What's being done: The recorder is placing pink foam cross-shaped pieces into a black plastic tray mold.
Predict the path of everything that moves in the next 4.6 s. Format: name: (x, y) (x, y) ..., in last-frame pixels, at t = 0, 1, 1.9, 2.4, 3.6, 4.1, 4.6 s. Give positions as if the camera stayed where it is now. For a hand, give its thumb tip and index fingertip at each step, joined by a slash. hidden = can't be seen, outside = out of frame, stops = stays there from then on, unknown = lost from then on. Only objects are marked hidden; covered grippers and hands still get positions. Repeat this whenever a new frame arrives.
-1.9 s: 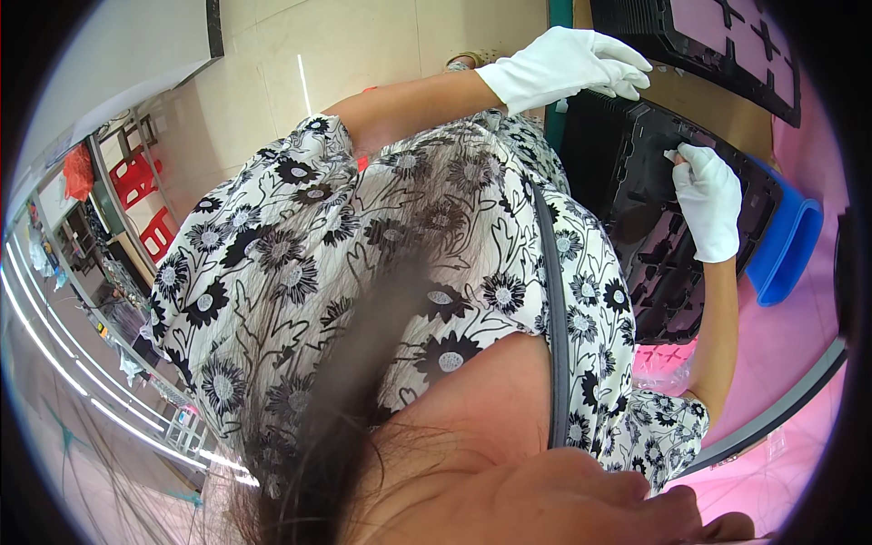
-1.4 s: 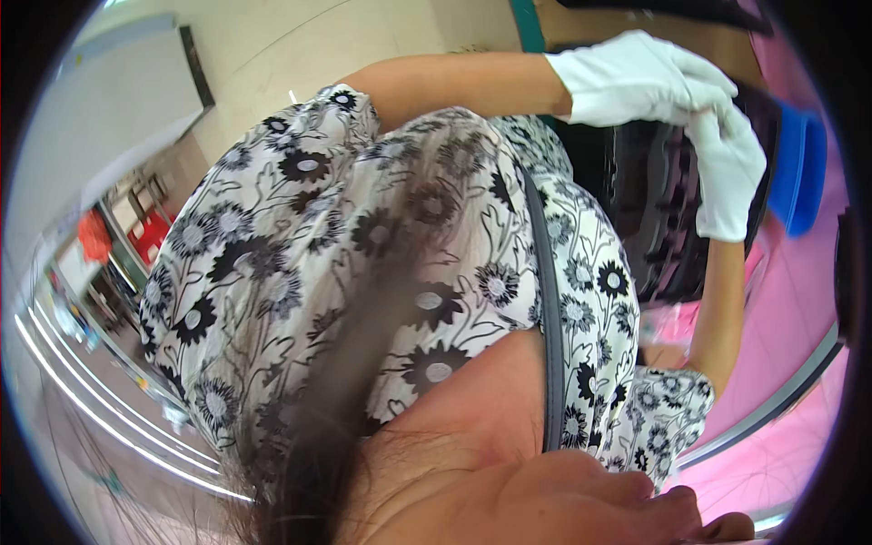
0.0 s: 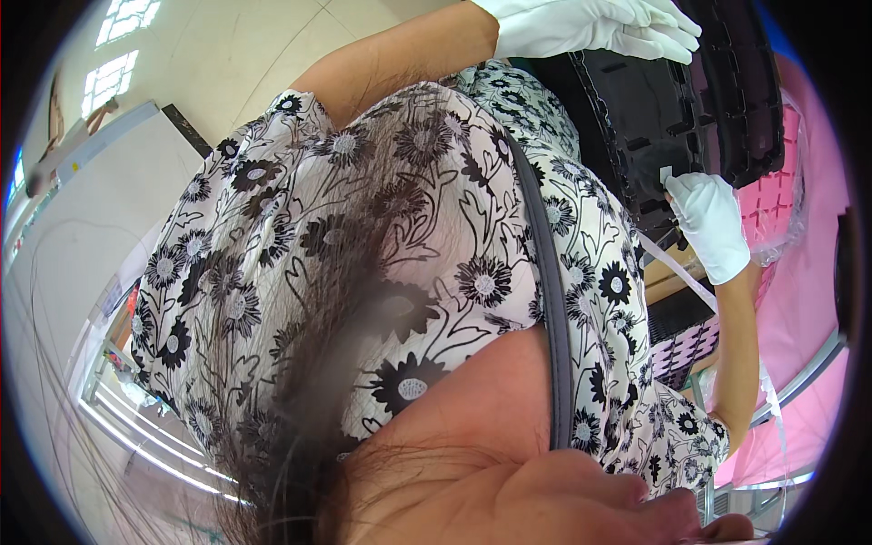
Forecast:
small piece of clear tape: (666, 174) (658, 171) (661, 172) (661, 172) (697, 25) hidden hidden
left hand: (658, 20)/(687, 23) (648, 18)/(681, 24) (657, 18)/(686, 24) (655, 11)/(684, 20) (692, 34)/(708, 22) unknown
right hand: (675, 192)/(674, 184) (672, 180)/(663, 168) (670, 182)/(667, 171) (679, 182)/(668, 171) (689, 23)/(707, 29) unknown

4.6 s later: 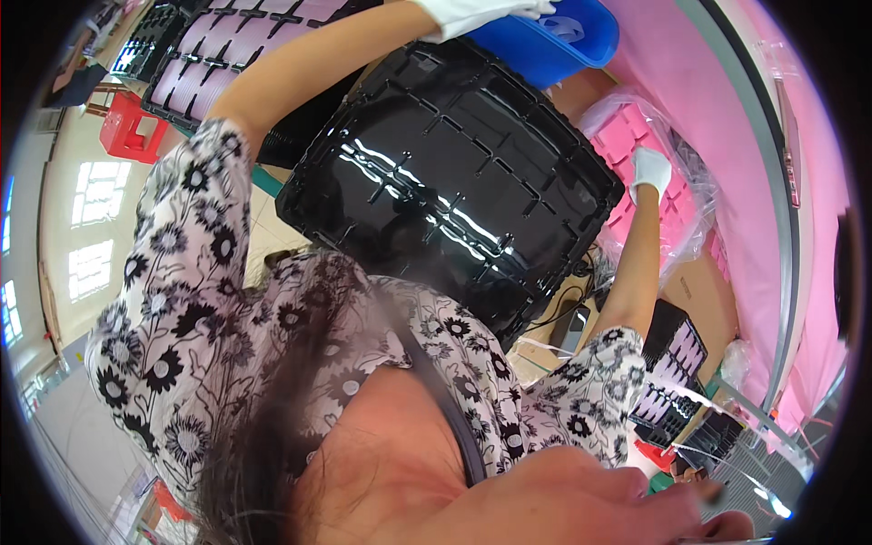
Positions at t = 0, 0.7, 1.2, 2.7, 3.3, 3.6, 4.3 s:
pink foam sheet with cross cutouts: (640, 170) (668, 175) (782, 128) (423, 299) (204, 527) (435, 210) (441, 198)
left hand: outside (616, 79)/(625, 80) (734, 80)/(707, 75) outside (426, 51)/(459, 62) (400, 60)/(439, 65) (429, 101)/(440, 92)
right hand: (638, 153)/(639, 151) (658, 151)/(652, 153) (696, 98)/(693, 95) (661, 177)/(641, 151) (660, 292)/(664, 275) (597, 231)/(599, 225) (593, 212)/(585, 213)

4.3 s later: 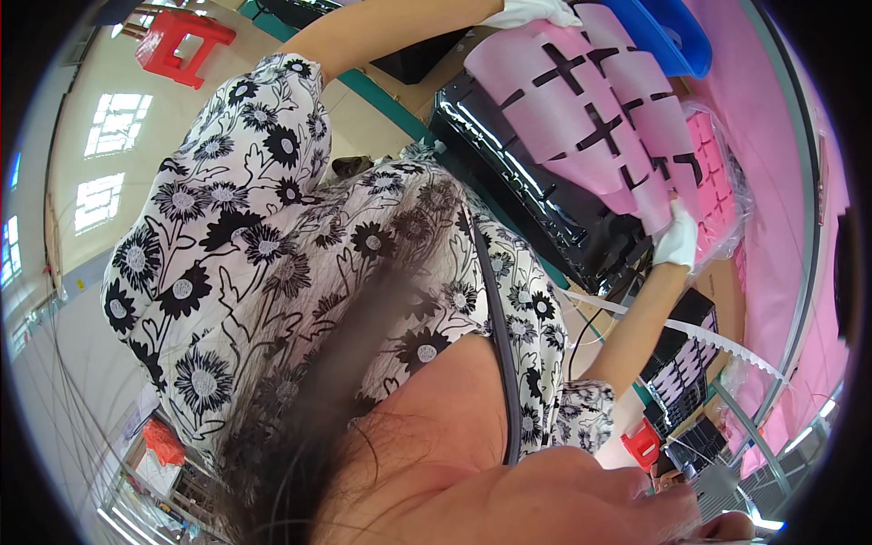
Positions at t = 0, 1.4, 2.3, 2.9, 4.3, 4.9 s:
pink foam sheet with cross cutouts: (599, 109) (608, 127) (597, 133) (601, 140) stops
left hand: (573, 28)/(582, 25) (604, 33)/(589, 32) (596, 38)/(585, 23) (600, 43)/(586, 29) (588, 44)/(582, 35) (579, 39)/(572, 22)
right hand: (678, 192)/(670, 189) (682, 187)/(680, 193) (677, 189)/(684, 188) (680, 188)/(694, 195) (686, 191)/(691, 187) (685, 187)/(692, 185)

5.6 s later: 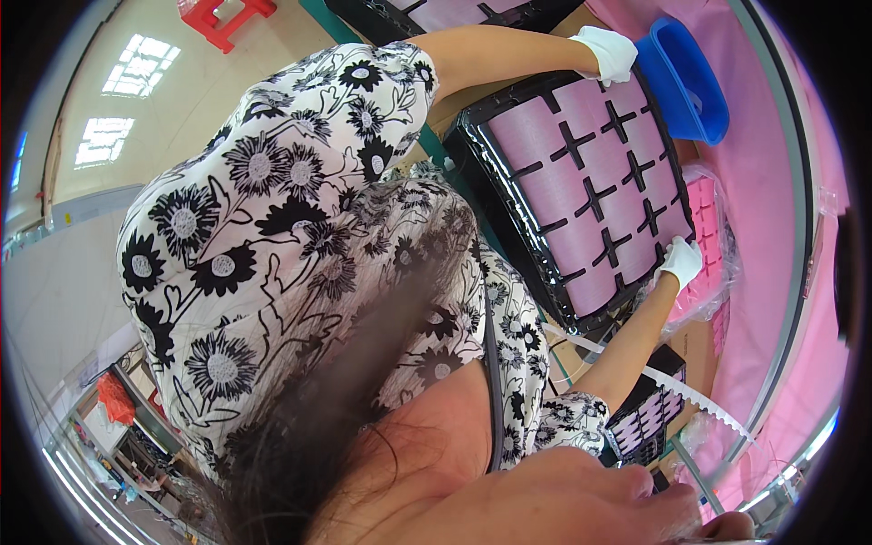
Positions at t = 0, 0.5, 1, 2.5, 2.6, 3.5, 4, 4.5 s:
pink foam sheet with cross cutouts: (599, 185) (607, 185) (604, 192) (598, 212) stops
left hand: (628, 79)/(624, 63) (651, 80)/(645, 75) (635, 143)/(641, 115) (528, 195)/(562, 172) (522, 198)/(558, 174) (531, 208)/(563, 171) (516, 217)/(537, 168) (547, 223)/(539, 196)
right hand: (677, 239)/(691, 238) (688, 234)/(700, 234) (669, 228)/(673, 222) (577, 288)/(582, 292) (576, 289)/(581, 294) (569, 242)/(565, 246) (591, 182)/(587, 174) (598, 157)/(601, 153)

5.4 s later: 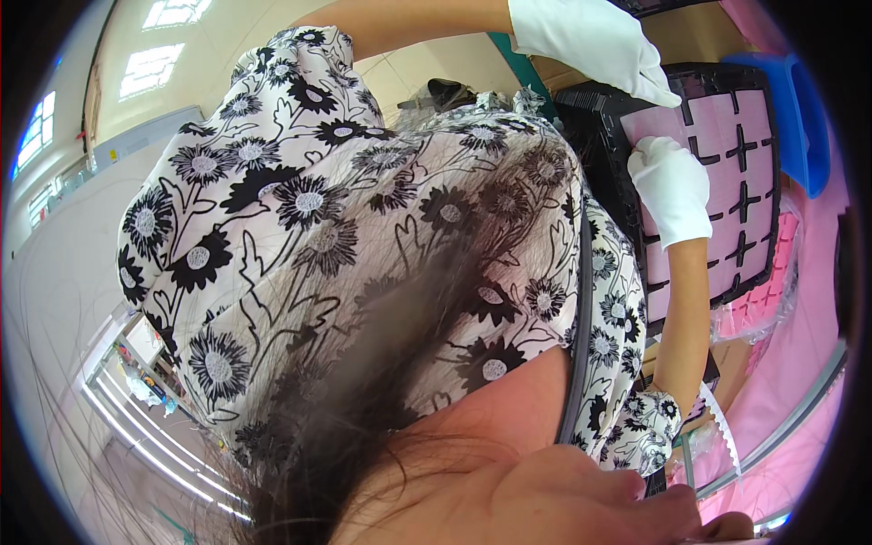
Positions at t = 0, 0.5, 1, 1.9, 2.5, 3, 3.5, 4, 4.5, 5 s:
pink foam sheet with cross cutouts: (708, 198) (699, 187) (708, 183) (709, 183) (726, 153) stops
black plastic tray: (702, 200) (702, 200) (702, 200) (702, 200) (702, 200) (702, 200) (702, 200) (702, 200) (702, 200) (724, 162)
left hand: (661, 99)/(659, 97) (622, 146)/(648, 136) (630, 118)/(649, 131) (624, 126)/(636, 127) (619, 157)/(608, 119) (656, 153)/(679, 122) (648, 165)/(690, 127) (730, 108)/(741, 62) (680, 132)/(700, 73) (659, 51)/(659, 1)
right hand: (639, 150)/(645, 156) (641, 149)/(640, 143) (639, 159)/(649, 144) (649, 161)/(649, 147) (661, 179)/(659, 161) (708, 141)/(710, 126) (733, 231)/(749, 230) (774, 183)/(784, 193) (740, 234)/(750, 251) (739, 299)/(741, 294)

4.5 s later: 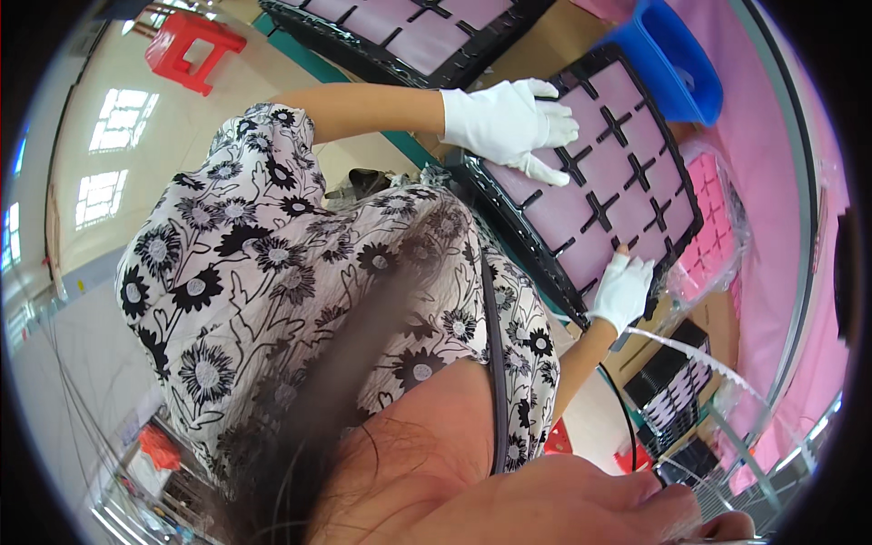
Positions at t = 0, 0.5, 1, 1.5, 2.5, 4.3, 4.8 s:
pink foam sheet with cross cutouts: (602, 184) (592, 189) (589, 202) (594, 198) (598, 197) (414, 52) (466, 22)
black plastic tray: (597, 189) (588, 193) (585, 206) (589, 204) (593, 202) (410, 56) (465, 27)
left hand: (552, 180)/(571, 130) (535, 121)/(540, 80) (624, 131)/(632, 82) (625, 120)/(636, 80) (558, 125)/(560, 86) outside outside
right hand: (626, 248)/(641, 261) (639, 301)/(643, 298) (630, 307)/(637, 302) (628, 311)/(638, 304) (638, 304)/(632, 302) (511, 119)/(557, 128) (519, 120)/(552, 99)

